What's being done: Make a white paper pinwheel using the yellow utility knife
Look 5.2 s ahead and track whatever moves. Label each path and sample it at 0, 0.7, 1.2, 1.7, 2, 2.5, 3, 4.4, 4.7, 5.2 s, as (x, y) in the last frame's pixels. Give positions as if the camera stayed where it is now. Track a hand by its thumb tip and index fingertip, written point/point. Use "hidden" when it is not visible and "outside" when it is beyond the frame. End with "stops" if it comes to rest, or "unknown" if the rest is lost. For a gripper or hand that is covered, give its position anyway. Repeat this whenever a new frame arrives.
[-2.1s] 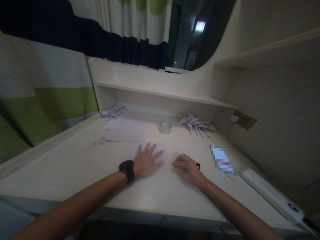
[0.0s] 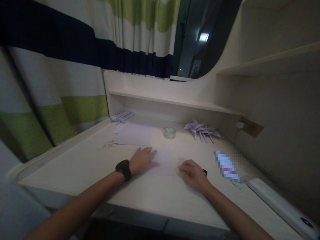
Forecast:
creased white paper sheet: (158, 163) (161, 165) (161, 164) (160, 164) (159, 168) (161, 158) (162, 155) (163, 163) stops
left hand: (159, 164)/(157, 152) (162, 165)/(159, 151) (163, 166)/(162, 153) (166, 157)/(165, 146) (165, 154)/(167, 146) (166, 139)/(166, 139) (171, 138)/(174, 137) (168, 154)/(171, 152) (167, 162)/(172, 156) (169, 170)/(171, 156)
right hand: (179, 172)/(178, 171) (180, 172)/(177, 170) (180, 168)/(178, 167) (181, 168)/(176, 165) (180, 168)/(177, 165) (185, 170)/(180, 170) (182, 171)/(179, 174) (178, 174)/(176, 175) (179, 174)/(176, 175) (181, 177)/(181, 180)

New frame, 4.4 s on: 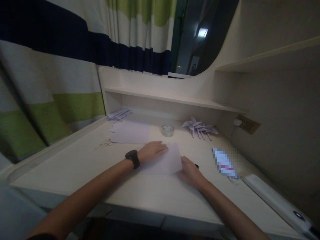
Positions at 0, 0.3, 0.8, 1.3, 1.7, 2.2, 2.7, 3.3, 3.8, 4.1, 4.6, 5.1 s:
yellow utility knife: (184, 167) (185, 170) (186, 173) (184, 176) (184, 176) (184, 177) (185, 177) (187, 181) (188, 182) (190, 183) (188, 185) (187, 186)
creased white paper sheet: (161, 161) (162, 162) (162, 162) (162, 162) (162, 162) (163, 163) (163, 164) (163, 167) (163, 167) stops
left hand: (165, 151)/(169, 150) (164, 160)/(169, 154) (167, 168)/(169, 154) (168, 169)/(171, 155) (168, 168)/(173, 157) unknown
right hand: (176, 171)/(174, 172) (176, 171)/(173, 173) (178, 175)/(179, 177) (177, 176)/(174, 174) (177, 176)/(175, 176) (177, 177)/(174, 176) (179, 177)/(175, 176) (185, 180)/(181, 176) (187, 182)/(183, 177) (188, 182)/(183, 176) (188, 184)/(181, 177) (188, 185)/(181, 178)

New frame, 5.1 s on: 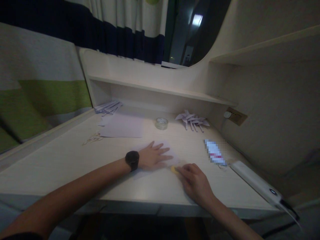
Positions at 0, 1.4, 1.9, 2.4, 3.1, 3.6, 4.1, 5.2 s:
yellow utility knife: (182, 175) (179, 182) (180, 177) (182, 174) (190, 161) (196, 165) stops
creased white paper sheet: (158, 162) (157, 161) (157, 157) (157, 154) (147, 149) (141, 159) (143, 159) (149, 163)
right hand: (182, 175)/(176, 169) (179, 181)/(173, 175) (180, 178)/(173, 173) (182, 174)/(176, 170) (187, 159)/(185, 155) (161, 171)/(166, 144) (164, 172)/(156, 156) (159, 182)/(151, 168)

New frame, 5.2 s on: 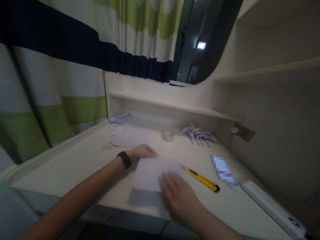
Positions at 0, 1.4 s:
creased white paper sheet: (157, 175) (165, 179)
left hand: (157, 157)/(157, 160) (149, 156)/(155, 151)
right hand: (166, 196)/(158, 180) (180, 154)/(188, 163)

